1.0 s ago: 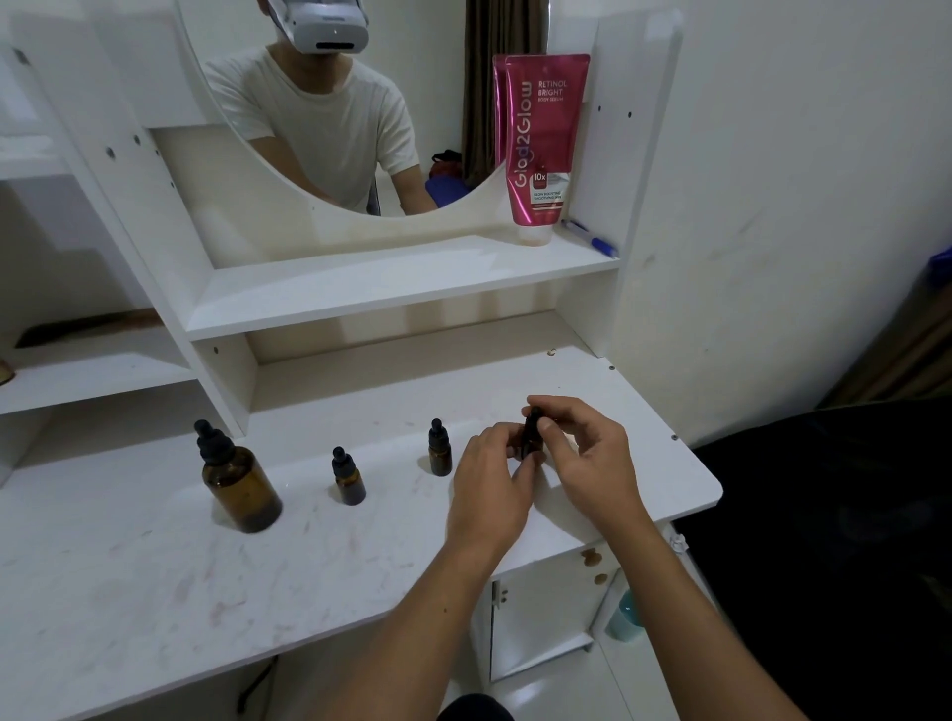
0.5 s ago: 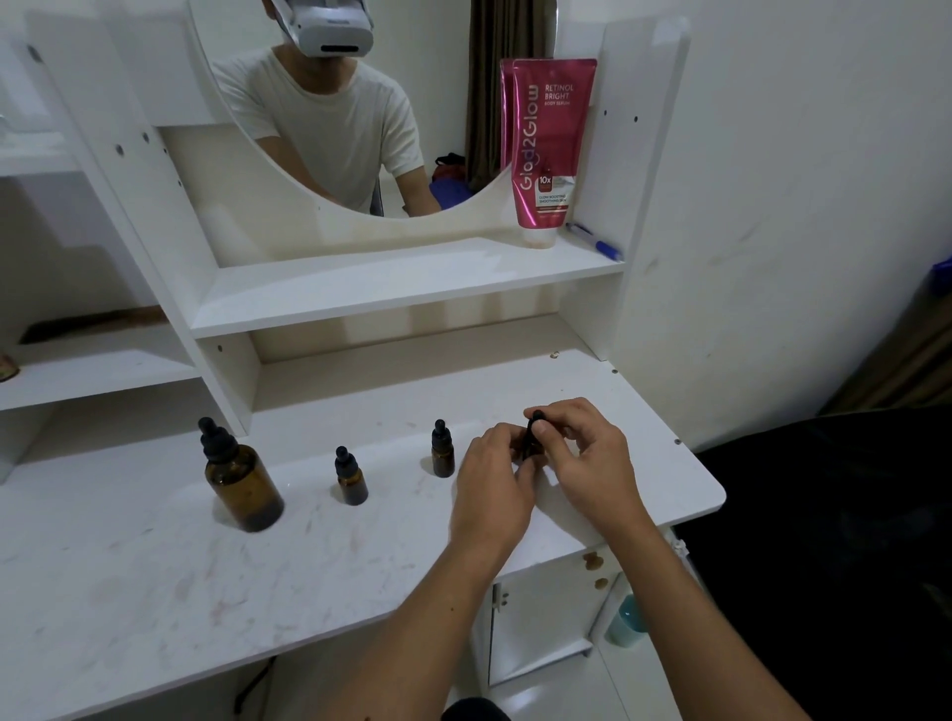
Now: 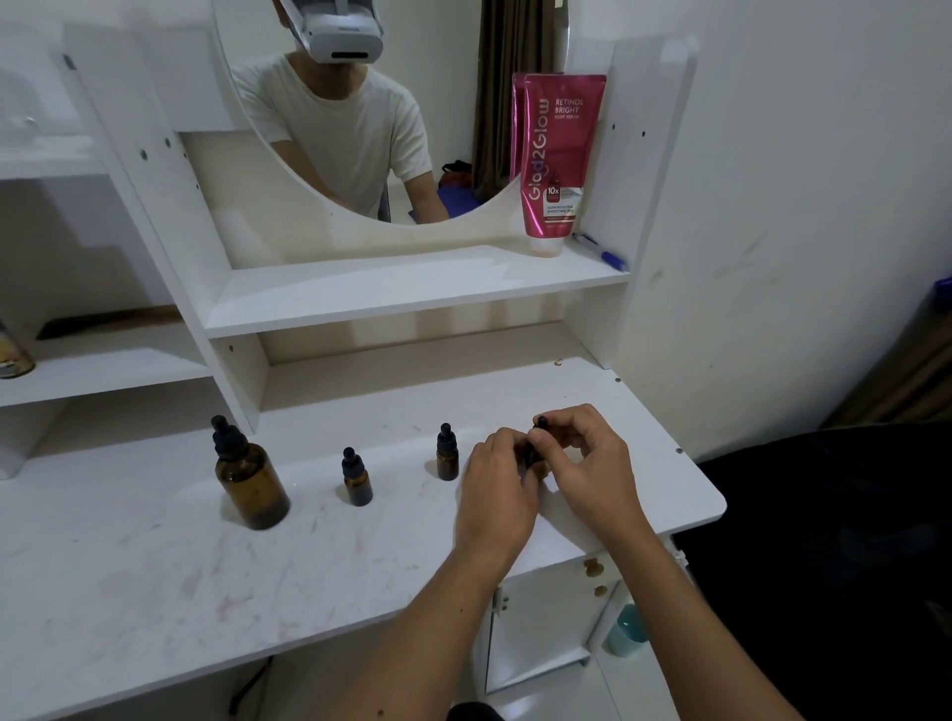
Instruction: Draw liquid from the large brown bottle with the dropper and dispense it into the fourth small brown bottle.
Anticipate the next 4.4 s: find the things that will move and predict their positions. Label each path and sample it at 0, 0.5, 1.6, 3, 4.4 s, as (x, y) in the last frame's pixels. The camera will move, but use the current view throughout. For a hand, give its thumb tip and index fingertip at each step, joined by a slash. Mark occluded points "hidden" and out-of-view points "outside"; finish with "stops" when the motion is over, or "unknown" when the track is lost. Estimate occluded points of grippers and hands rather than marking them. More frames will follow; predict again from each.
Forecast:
left hand: (534, 460)/(532, 446) (516, 492)/(498, 458) (264, 502)/(247, 467) stops
right hand: (537, 435)/(538, 423) (564, 425)/(560, 407) (232, 428)/(213, 418) (237, 437)/(227, 419) (219, 456)/(235, 423)

